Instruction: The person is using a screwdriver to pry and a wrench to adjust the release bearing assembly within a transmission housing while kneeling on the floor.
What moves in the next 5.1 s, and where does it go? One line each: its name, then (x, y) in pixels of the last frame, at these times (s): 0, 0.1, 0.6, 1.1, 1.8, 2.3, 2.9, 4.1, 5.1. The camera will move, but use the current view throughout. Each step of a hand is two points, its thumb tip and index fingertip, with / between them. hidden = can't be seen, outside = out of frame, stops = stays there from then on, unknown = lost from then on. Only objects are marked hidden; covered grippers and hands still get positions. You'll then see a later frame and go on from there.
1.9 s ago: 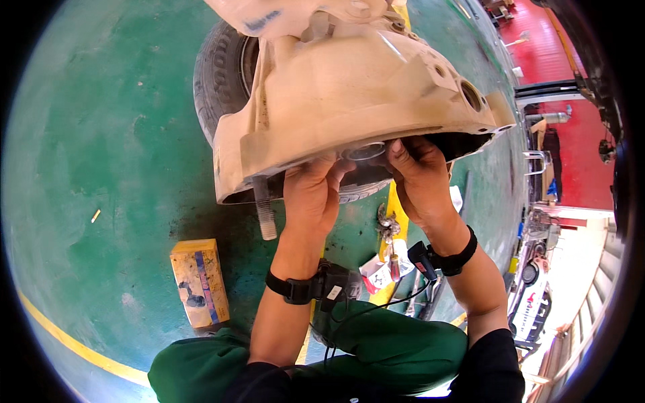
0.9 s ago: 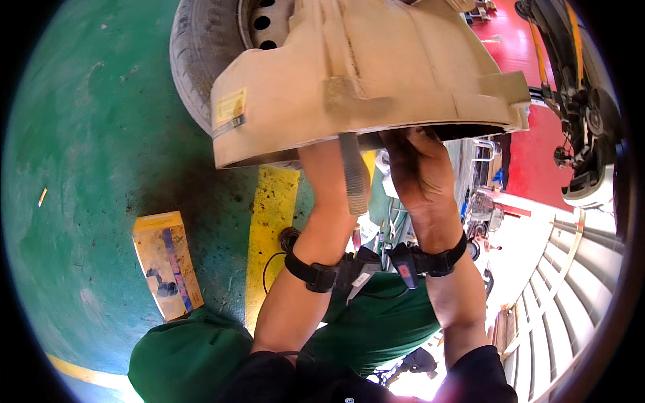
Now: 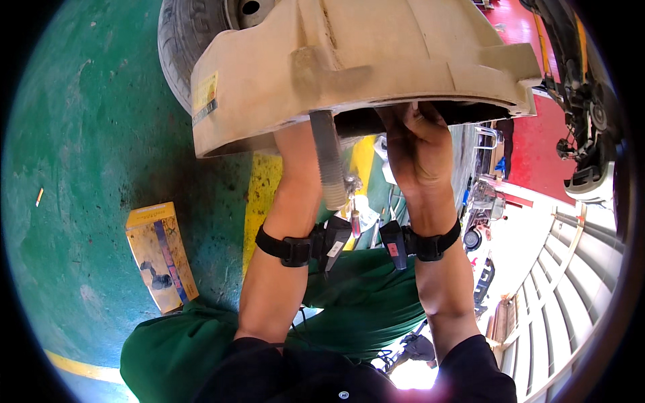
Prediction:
left hand: (336, 88)/(319, 66) (340, 87)/(323, 68) (356, 87)/(340, 80) (336, 99)/(314, 78) (307, 104)/(291, 86) (363, 121)/(334, 72) (315, 94)/(281, 64) (315, 70)/(284, 43) (292, 49)/(278, 45)
right hand: (409, 98)/(398, 79) (408, 98)/(397, 79) (400, 97)/(396, 81) (383, 101)/(379, 87) (384, 103)/(385, 93) (385, 117)/(389, 95) (388, 108)/(385, 98) (378, 97)/(378, 82) (377, 89)/(377, 76)

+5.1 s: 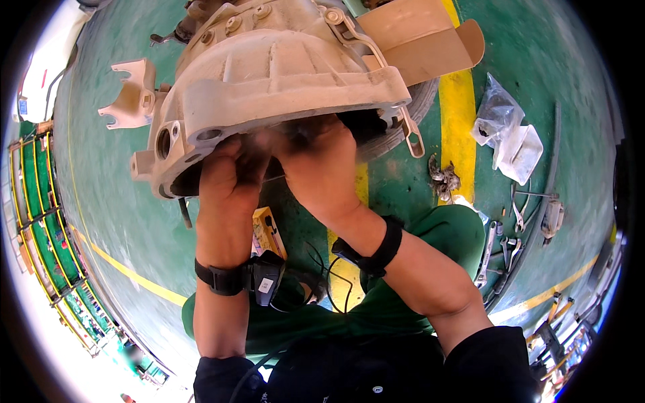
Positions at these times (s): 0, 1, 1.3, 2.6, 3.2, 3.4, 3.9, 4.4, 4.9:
round metal release bearing: hidden hidden hidden (270, 133) (278, 128) (284, 128) (284, 131) stops
left hand: (234, 126)/(238, 119) (232, 133)/(231, 120) (226, 135)/(227, 118) (260, 147)/(255, 134) (273, 141)/(266, 125) (281, 139)/(270, 124) (269, 142)/(268, 133) (268, 141)/(259, 131) (274, 146)/(259, 128)
right hand: (266, 135)/(283, 111) (260, 142)/(270, 122) (254, 138)/(260, 122) (279, 129)/(288, 110) (277, 118)/(289, 102) (282, 118)/(297, 105) (296, 119)/(300, 104) (297, 121)/(305, 107) (284, 120)/(293, 105)

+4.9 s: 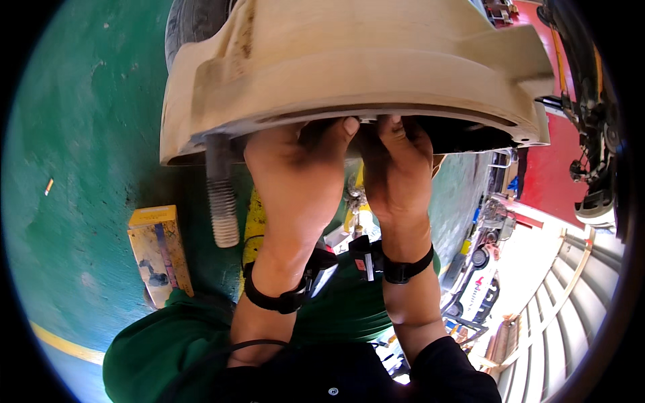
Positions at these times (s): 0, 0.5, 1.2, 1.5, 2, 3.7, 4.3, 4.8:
left hand: (354, 127)/(336, 96) (374, 122)/(328, 89) (304, 142)/(298, 117) (310, 152)/(298, 123) (258, 120)/(266, 104) (343, 114)/(327, 78) (368, 121)/(343, 83) (364, 111)/(342, 77)
right hand: (393, 110)/(374, 95) (366, 121)/(368, 104) (355, 146)/(359, 122) (356, 143)/(360, 124) (363, 130)/(366, 112) (370, 113)/(370, 90) (377, 120)/(382, 100) (366, 114)/(372, 93)

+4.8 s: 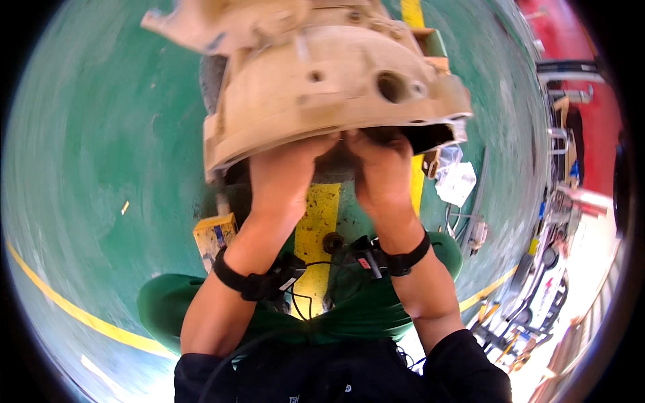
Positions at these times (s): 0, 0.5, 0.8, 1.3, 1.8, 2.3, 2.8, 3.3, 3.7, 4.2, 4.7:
round metal release bearing: hidden (325, 134) hidden hidden hidden (326, 123) (310, 129) (295, 149) (306, 137) (329, 128) (320, 128)
left hand: (337, 131)/(318, 108) (310, 127)/(299, 120) (289, 127)/(289, 126) (289, 127)/(284, 117) (299, 117)/(293, 106) (293, 122)/(288, 106) (279, 122)/(287, 114) (263, 138)/(264, 122) (268, 130)/(271, 115) (296, 121)/(317, 111) (328, 122)/(338, 113)
right hand: (347, 131)/(353, 112) (337, 132)/(344, 108) (336, 131)/(335, 129) (326, 129)/(332, 116) (327, 125)/(337, 111) (327, 129)/(337, 114) (313, 130)/(315, 132) (315, 134)/(316, 138) (321, 132)/(323, 130) (329, 130)/(325, 134) (343, 126)/(342, 127)

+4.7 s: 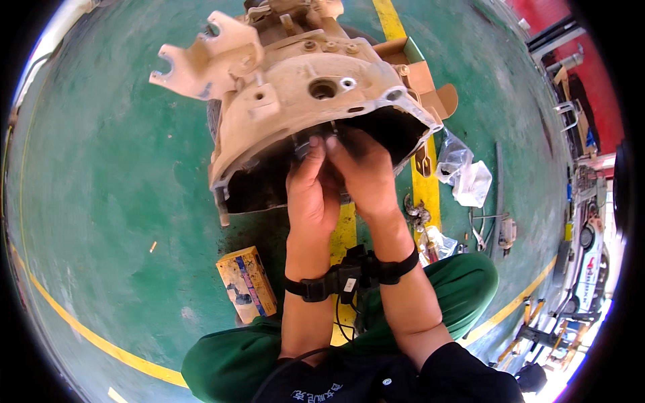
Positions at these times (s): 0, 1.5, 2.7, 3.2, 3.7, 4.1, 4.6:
round metal release bearing: (310, 148) (327, 158) (278, 134) (267, 125) (270, 133) (269, 140) (285, 148)
left hand: (315, 141)/(324, 132) (302, 147)/(306, 128) (276, 133)/(278, 107) (266, 130)/(270, 108) (276, 140)/(271, 114) (273, 137)/(272, 118) (280, 144)/(282, 119)
right hand: (330, 142)/(331, 144) (348, 143)/(347, 121) (509, 229)/(505, 230) unknown

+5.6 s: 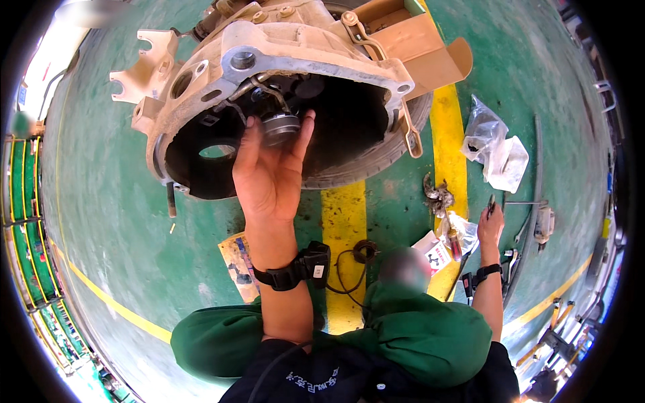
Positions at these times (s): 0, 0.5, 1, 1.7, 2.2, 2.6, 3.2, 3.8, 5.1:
round metal release bearing: (279, 128) (290, 125) (285, 128) (287, 133) (287, 136) (284, 137) (276, 141) (273, 142) (222, 119)
silver slip-joint pliers: (491, 208) (434, 229) (331, 149) (293, 113) (321, 124) (326, 134) (353, 125) (354, 148) (452, 248)
left hand: (250, 121)/(264, 98) (257, 120)/(272, 98) (258, 120)/(272, 98) (257, 125)/(268, 108) (256, 129)/(268, 110) (254, 131)/(265, 110) (246, 131)/(259, 107) (240, 134)/(252, 109) (218, 113)/(236, 97)
right hand: (487, 210)/(494, 203) (437, 251)/(429, 238) (378, 189)/(381, 186) (367, 190)/(376, 174) (350, 191)/(361, 177) (351, 192)/(355, 167) (359, 191)/(361, 178) (358, 188)/(343, 182) (435, 263)/(441, 249)

